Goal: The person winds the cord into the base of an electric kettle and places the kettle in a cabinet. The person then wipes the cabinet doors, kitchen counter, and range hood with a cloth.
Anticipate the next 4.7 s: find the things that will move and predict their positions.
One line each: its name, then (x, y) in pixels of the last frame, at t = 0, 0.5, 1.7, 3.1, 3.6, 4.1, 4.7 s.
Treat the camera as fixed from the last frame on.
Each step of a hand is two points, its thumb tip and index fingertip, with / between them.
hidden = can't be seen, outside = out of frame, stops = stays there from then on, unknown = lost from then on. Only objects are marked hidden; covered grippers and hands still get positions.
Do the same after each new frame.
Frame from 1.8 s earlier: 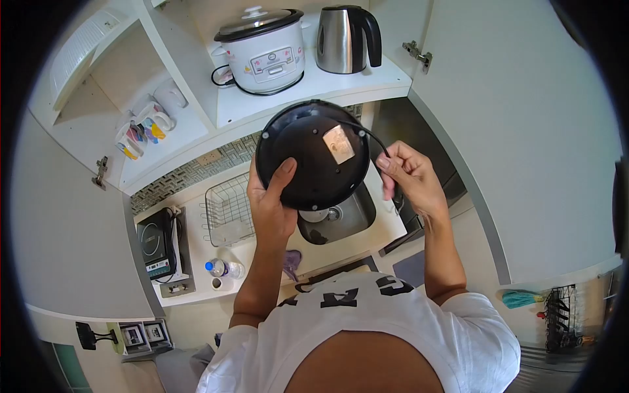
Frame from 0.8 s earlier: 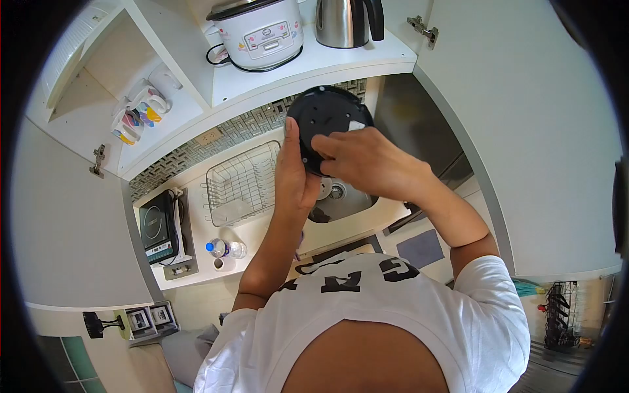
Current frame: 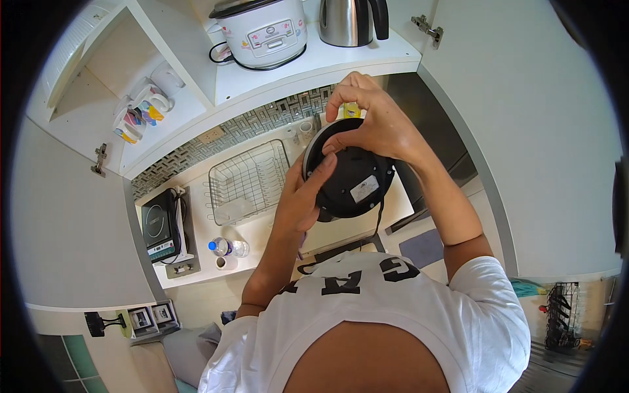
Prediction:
round black kettle base with power cord: (349, 168) (305, 149) (328, 189) (334, 176) (341, 188) (346, 206) (323, 168)
left hand: (330, 155)/(331, 140) (264, 140)/(280, 132) (318, 170)/(319, 165) (304, 172)/(310, 161) (310, 173)/(318, 169) (324, 174)/(333, 173) (289, 175)/(290, 155)
right hand: (332, 139)/(335, 118) (353, 147)/(363, 126) (327, 159)/(323, 143) (355, 152)/(355, 140) (348, 153)/(344, 146) (338, 164)/(334, 154) (351, 147)/(349, 146)

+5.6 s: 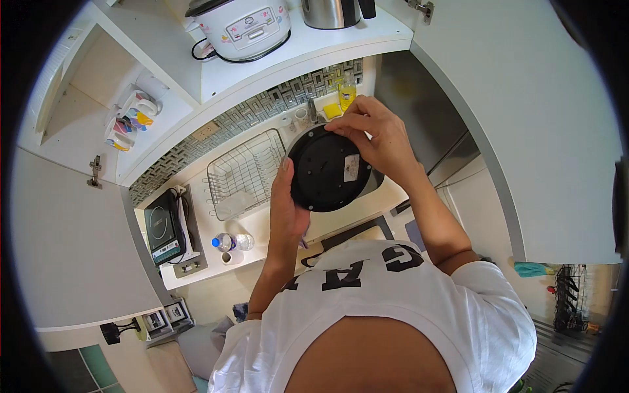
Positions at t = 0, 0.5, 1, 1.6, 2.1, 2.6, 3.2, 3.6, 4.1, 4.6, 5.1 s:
round black kettle base with power cord: (328, 168) (340, 186) (333, 174) (323, 165) (331, 171) (328, 164) (270, 140) (275, 121) (303, 142) (231, 125) (248, 117)
left hand: (289, 160)/(300, 146) (304, 161)/(317, 156) (285, 158)/(298, 151) (296, 161)/(290, 145) (294, 160)/(295, 143) (287, 156)/(292, 143) (231, 148)/(245, 134) (224, 133)/(236, 113) (246, 140)/(272, 125) (223, 146)/(215, 128) (224, 136)/(222, 119)
right hand: (341, 129)/(333, 122) (324, 160)/(326, 146) (347, 129)/(338, 119) (363, 122)/(358, 117) (357, 110)/(351, 104) (351, 116)/(350, 107) (389, 204)/(388, 191) (337, 237)/(312, 200) (362, 120)/(346, 117) (445, 212)/(430, 190) (347, 144)/(344, 131)

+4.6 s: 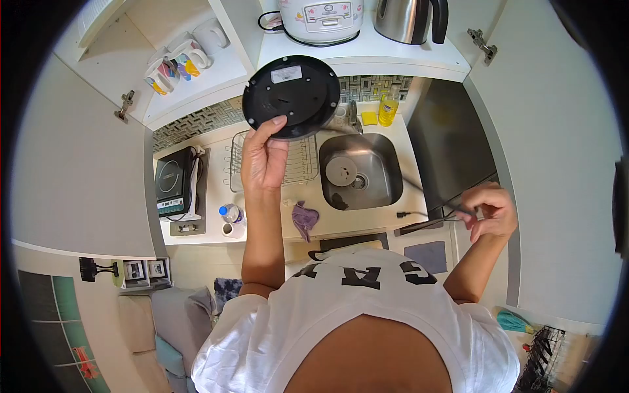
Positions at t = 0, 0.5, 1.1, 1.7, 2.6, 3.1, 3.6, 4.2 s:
round black kettle base with power cord: (292, 97) (313, 95) (319, 116) (379, 137) (360, 112) (377, 122) (362, 110) (346, 100)
left hand: (278, 115)/(273, 96) (285, 104)/(286, 89) (291, 110)/(296, 95) (332, 114)/(364, 111) (364, 143)/(346, 107) (347, 148)/(348, 108) (333, 111)/(335, 92) (309, 102)/(310, 82)
right hand: (466, 237)/(460, 213) (403, 150)/(401, 137) (463, 87)/(460, 83) (372, 70)/(374, 66) (382, 99)/(378, 86) (343, 115)/(350, 110) (350, 150)/(343, 127) (358, 177)/(350, 146)

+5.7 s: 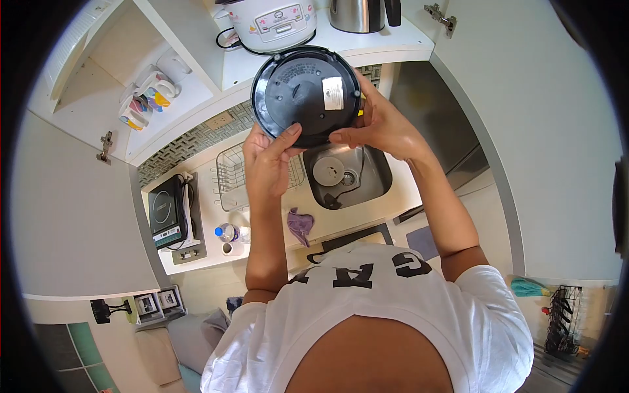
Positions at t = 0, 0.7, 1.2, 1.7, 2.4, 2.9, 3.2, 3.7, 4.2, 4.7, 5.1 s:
round black kettle base with power cord: (307, 97) (300, 92) (311, 90) (299, 94) (304, 89) (306, 87) (307, 82) (305, 91) (301, 91) (301, 97) (293, 108)
left hand: (295, 123)/(284, 106) (278, 119)/(268, 100) (308, 114)/(290, 97) (272, 106)/(272, 98) (286, 123)/(279, 105) (277, 117)/(272, 102) (286, 116)/(275, 99) (266, 111)/(263, 93) (273, 110)/(272, 103) (294, 120)/(285, 111) (283, 128)/(276, 121)
right hand: (335, 134)/(343, 72) (345, 128)/(349, 110) (323, 132)/(338, 96) (329, 131)/(331, 98) (332, 113)/(334, 113) (313, 140)/(324, 91) (317, 122)/(330, 98) (329, 143)/(330, 102) (339, 121)/(359, 83) (328, 139)/(333, 115) (345, 124)/(348, 114)

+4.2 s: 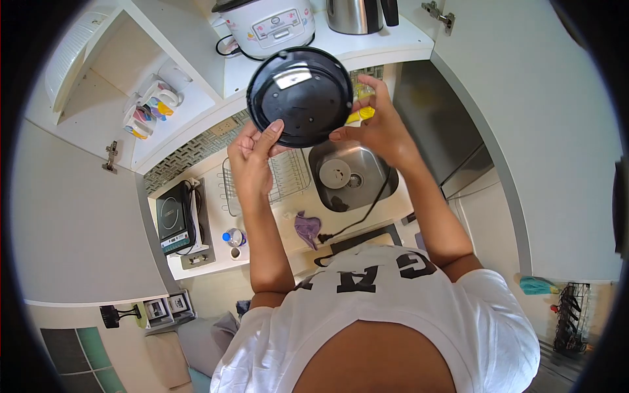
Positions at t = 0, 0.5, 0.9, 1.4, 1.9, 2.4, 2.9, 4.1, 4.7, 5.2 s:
round black kettle base with power cord: (300, 97) (301, 103) (294, 115) (299, 108) (299, 118) (306, 127) (295, 123) (283, 116) (296, 106) (298, 105)
left hand: (273, 118)/(272, 110) (294, 127)/(285, 118) (284, 135)/(277, 128) (284, 133)/(278, 116) (280, 135)/(265, 113) (298, 154)/(283, 119) (283, 138)/(278, 117) (241, 123)/(253, 109) (243, 115)/(269, 97) (265, 124)/(269, 103)
right hand: (340, 125)/(358, 86) (329, 144)/(334, 120) (346, 129)/(349, 118) (328, 109)/(336, 93) (335, 105)/(333, 79) (338, 99)/(342, 75) (332, 152)/(323, 139) (412, 250)/(404, 246) (365, 132)/(363, 109) (348, 123)/(348, 107)

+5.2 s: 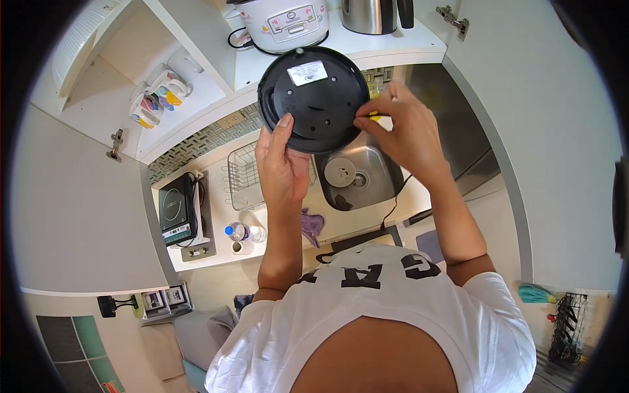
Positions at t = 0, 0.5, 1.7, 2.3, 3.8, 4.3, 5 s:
round black kettle base with power cord: (313, 100) (306, 88) (320, 88) (319, 104) (306, 103) (315, 97) (309, 106)
left hand: (280, 117)/(285, 97) (311, 116)/(309, 101) (313, 125)/(315, 112) (311, 134)/(300, 118) (282, 114)/(286, 110) (318, 123)/(314, 112) (311, 129)/(317, 120)
right hand: (363, 122)/(364, 105) (331, 118)/(344, 90) (338, 126)/(355, 91) (352, 145)/(361, 95) (336, 136)/(350, 87) (344, 122)/(349, 103) (338, 129)/(337, 129)

